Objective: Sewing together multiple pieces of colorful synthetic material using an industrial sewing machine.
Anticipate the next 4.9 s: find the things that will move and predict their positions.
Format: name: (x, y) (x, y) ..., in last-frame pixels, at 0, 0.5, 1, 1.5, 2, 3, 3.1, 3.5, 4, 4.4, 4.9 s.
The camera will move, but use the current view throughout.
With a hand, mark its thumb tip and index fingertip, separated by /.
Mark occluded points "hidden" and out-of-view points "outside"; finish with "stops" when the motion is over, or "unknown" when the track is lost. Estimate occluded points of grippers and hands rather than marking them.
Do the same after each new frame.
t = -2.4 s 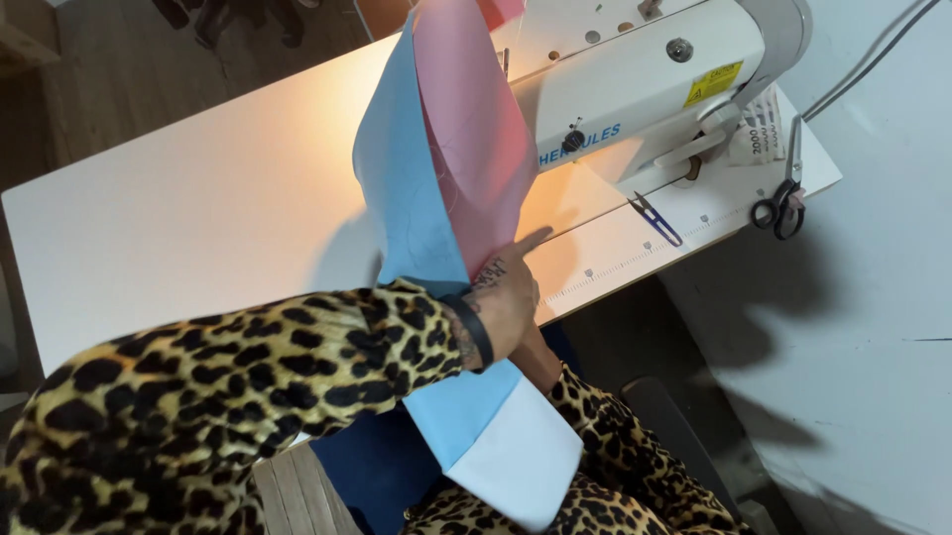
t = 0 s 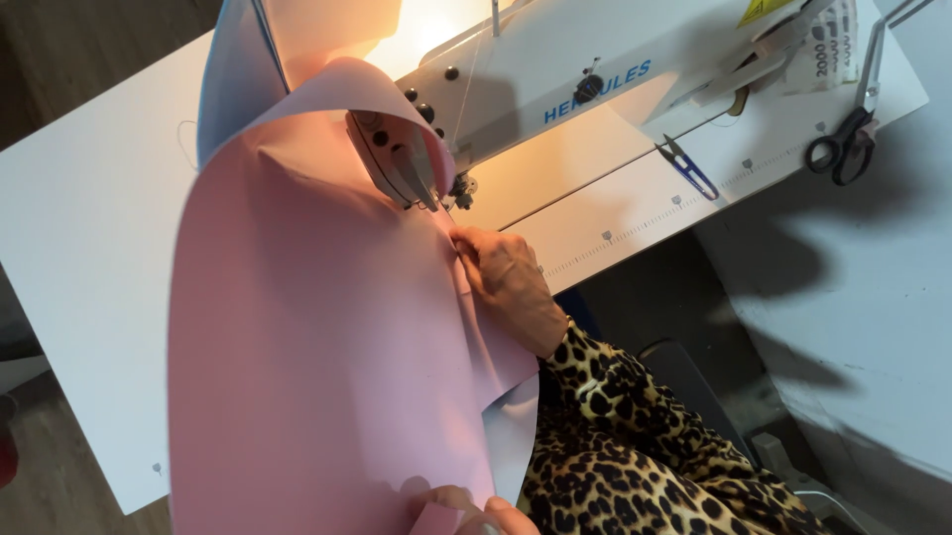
pink, blue and white fabric piece: (335, 297) (311, 299) (293, 290) (282, 278) (288, 278) (314, 266) (314, 265) (298, 262) (275, 272) (254, 278) (229, 260)
right hand: (457, 250)/(451, 237) (450, 245)/(443, 236) (444, 244)/(439, 237) (457, 270)/(453, 250) (484, 293)/(490, 267) (468, 298)/(465, 293) (470, 295)/(468, 290) (467, 290)/(465, 285) (464, 286)/(465, 284) (461, 281)/(460, 281) (454, 277)/(453, 279)

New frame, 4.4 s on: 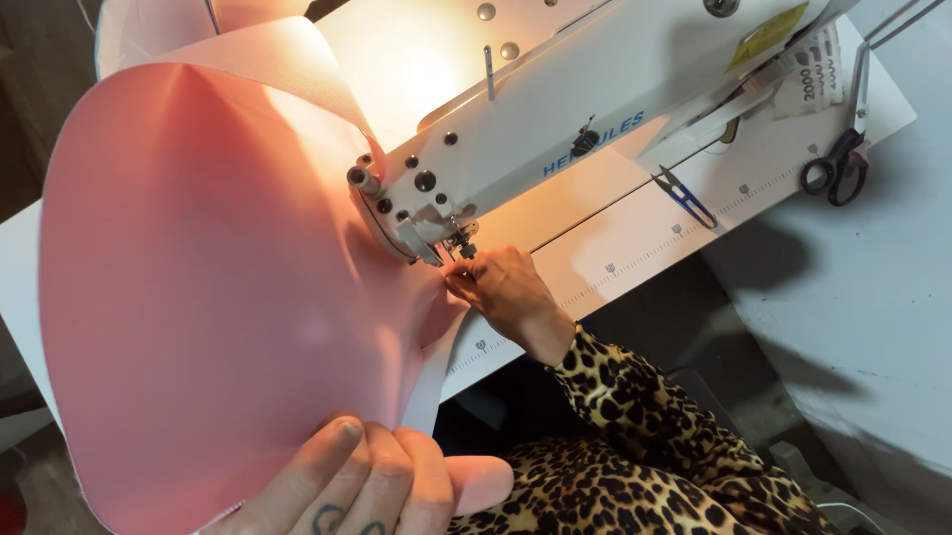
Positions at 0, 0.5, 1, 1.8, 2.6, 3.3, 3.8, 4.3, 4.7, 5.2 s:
pink, blue and white fabric piece: (238, 275) (213, 257) (261, 220) (377, 236) (311, 99) (333, 236) (339, 230) (351, 222) (356, 209) (357, 195)
left hand: (497, 489)/(377, 451) (469, 469)/(358, 438) (439, 491)/(394, 392) (364, 457)/(412, 457) (348, 388)/(344, 344) (321, 450)/(322, 390) (330, 449)/(349, 389) (321, 447)/(355, 389) (311, 442)/(366, 382) (326, 447)/(349, 377)
right hand: (448, 281)/(448, 281) (441, 277)/(441, 279) (457, 280)/(456, 277) (465, 253)/(449, 239) (492, 280)/(490, 278) (463, 270)/(450, 269) (461, 286)/(449, 279) (465, 296)/(447, 291) (459, 296)/(451, 287) (462, 294)/(453, 282)

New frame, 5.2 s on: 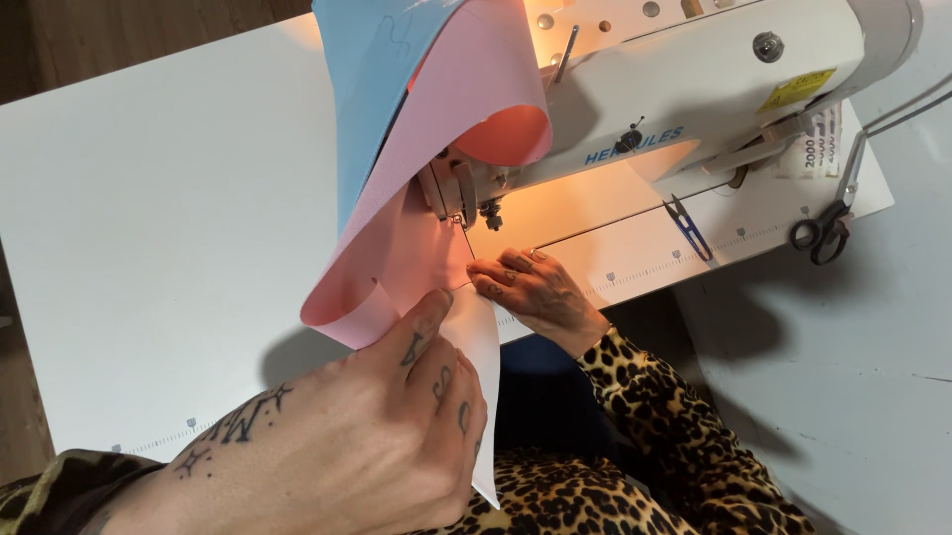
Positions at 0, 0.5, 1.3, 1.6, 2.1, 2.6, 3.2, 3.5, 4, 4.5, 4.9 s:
pink, blue and white fabric piece: (416, 171) (414, 168) (424, 157) (425, 152) (423, 152) (418, 151) (421, 172) (397, 160) (421, 152) (430, 136) (434, 121)
gray sewing machine handwheel: (890, 33) (890, 33) (890, 33) (890, 33) (890, 33) (890, 33) (890, 33) (890, 33) (890, 33) (899, 25) (912, 33)
left hand: (385, 415)/(418, 347) (395, 428)/(398, 358) (388, 386)/(376, 346) (388, 382)/(374, 347) (384, 379)/(378, 336) (375, 374)/(366, 339) (366, 371)/(355, 336) (365, 345)/(361, 316) (376, 378)/(396, 325) (384, 363)/(400, 311) (384, 352)/(392, 311)
right hand: (484, 287)/(477, 275) (482, 279)/(476, 270) (480, 256)/(469, 245) (476, 248)/(460, 231) (475, 243)/(461, 229) (514, 260)/(515, 245) (606, 248)/(618, 225) (598, 267)/(608, 245) outside/(920, 62) outside/(842, 20) outside

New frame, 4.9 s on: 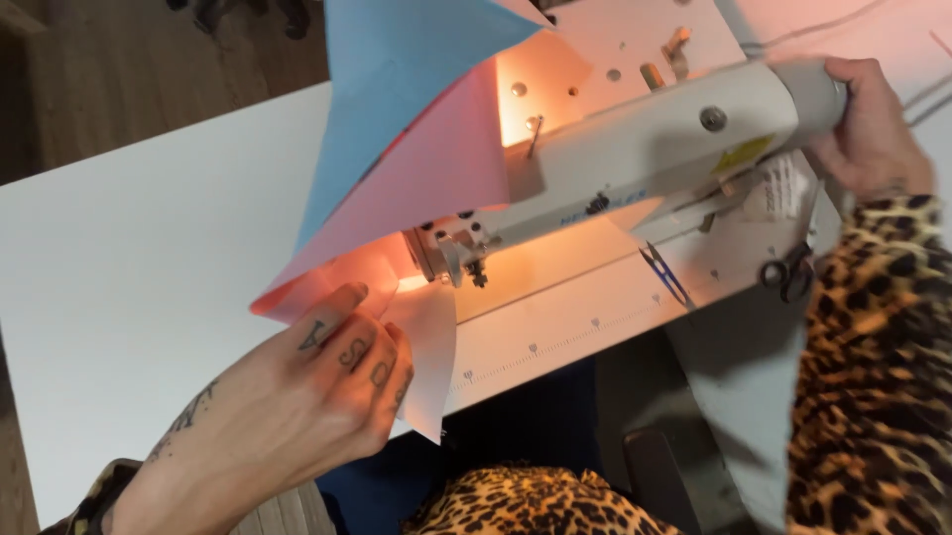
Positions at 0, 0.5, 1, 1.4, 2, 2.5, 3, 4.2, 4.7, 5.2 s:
pink, blue and white fabric piece: (405, 163) (385, 163) (398, 160) (390, 167) (383, 177) (384, 184) (340, 250) (243, 360) (190, 419) (157, 426)
gray sewing machine handwheel: (815, 97) (807, 75) (811, 80) (805, 73) (787, 72) (820, 79) (854, 77) (848, 74) (834, 60) (768, 90)
left hand: (352, 370)/(362, 332) (345, 349)/(344, 327) (340, 349)/(333, 327) (334, 349)/(331, 328) (346, 338)/(328, 322) (340, 343)/(332, 346) (362, 408)/(372, 378) (365, 533)/(382, 478) outside unknown
right hand: (857, 48)/(794, 56) (860, 74)/(794, 54) (836, 52)/(776, 72) (853, 75)/(802, 60) (828, 80)/(799, 68) (871, 72)/(842, 69) (883, 1)/(814, 38) (843, 82)/(825, 54) (847, 46)/(815, 39) (839, 115)/(839, 102)

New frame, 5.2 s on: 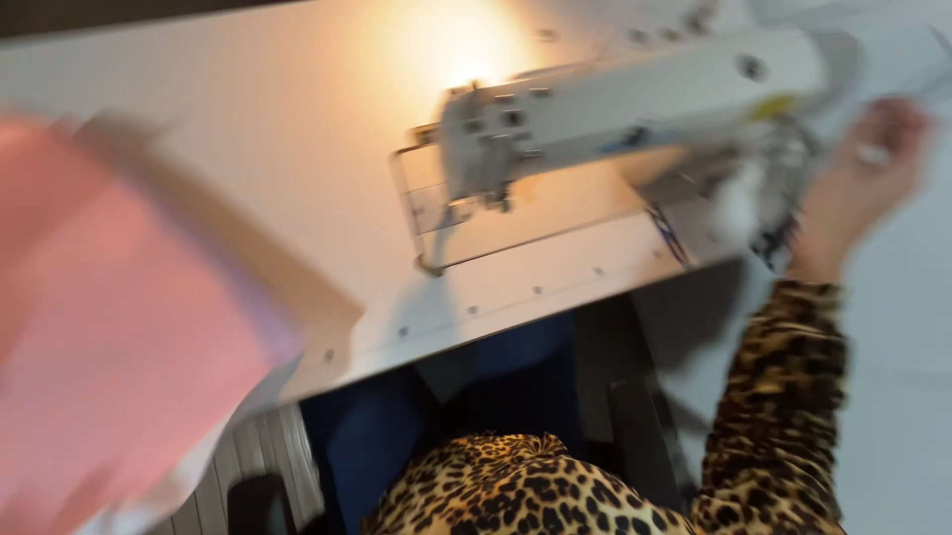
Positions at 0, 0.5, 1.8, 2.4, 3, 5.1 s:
pink, blue and white fabric piece: (160, 331) (126, 338) (66, 284) (44, 288) (30, 293) outside
blue thread snips: (668, 235) (669, 238) (333, 244) (299, 234) (277, 222) (508, 276)
right hand: (869, 126)/(870, 113) (670, 245)/(684, 248) (353, 253)/(362, 285) (323, 241)/(330, 276) (293, 224)/(310, 257) (295, 357)/(279, 322)

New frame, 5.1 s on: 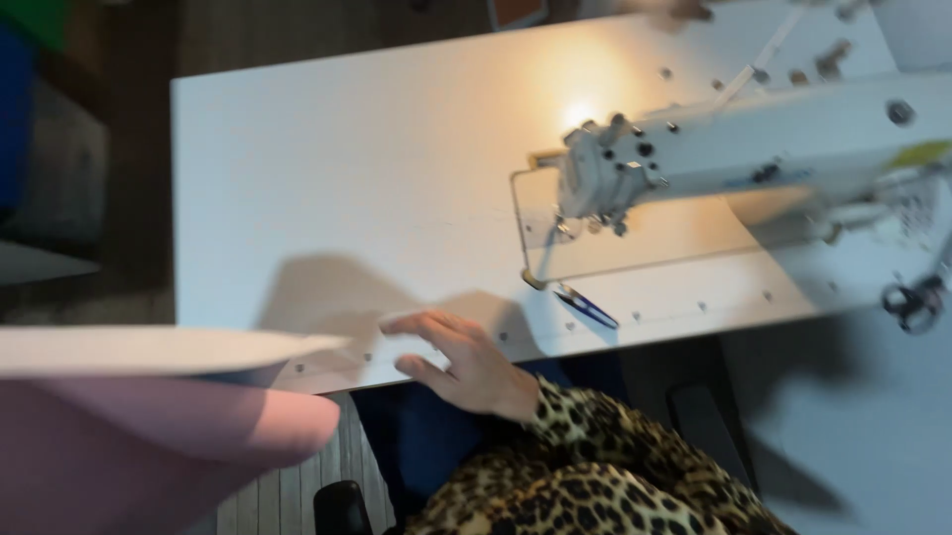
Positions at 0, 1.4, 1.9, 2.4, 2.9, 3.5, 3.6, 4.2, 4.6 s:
pink, blue and white fabric piece: (134, 424) outside outside (408, 533) (418, 532) outside outside outside outside
left hand: (65, 217)/(68, 209) outside outside/(257, 526) (376, 470)/(386, 428) (392, 469)/(404, 433) (404, 517)/(415, 482) (397, 521)/(404, 491) (380, 502)/(404, 479) outside
right hand: (401, 373)/(389, 340) (326, 396)/(329, 386) (417, 453)/(424, 408) (453, 395)/(421, 393) (443, 396)/(433, 419) (464, 393)/(454, 401) (472, 392)/(456, 398) (470, 428)/(473, 434) (489, 466)/(526, 476)

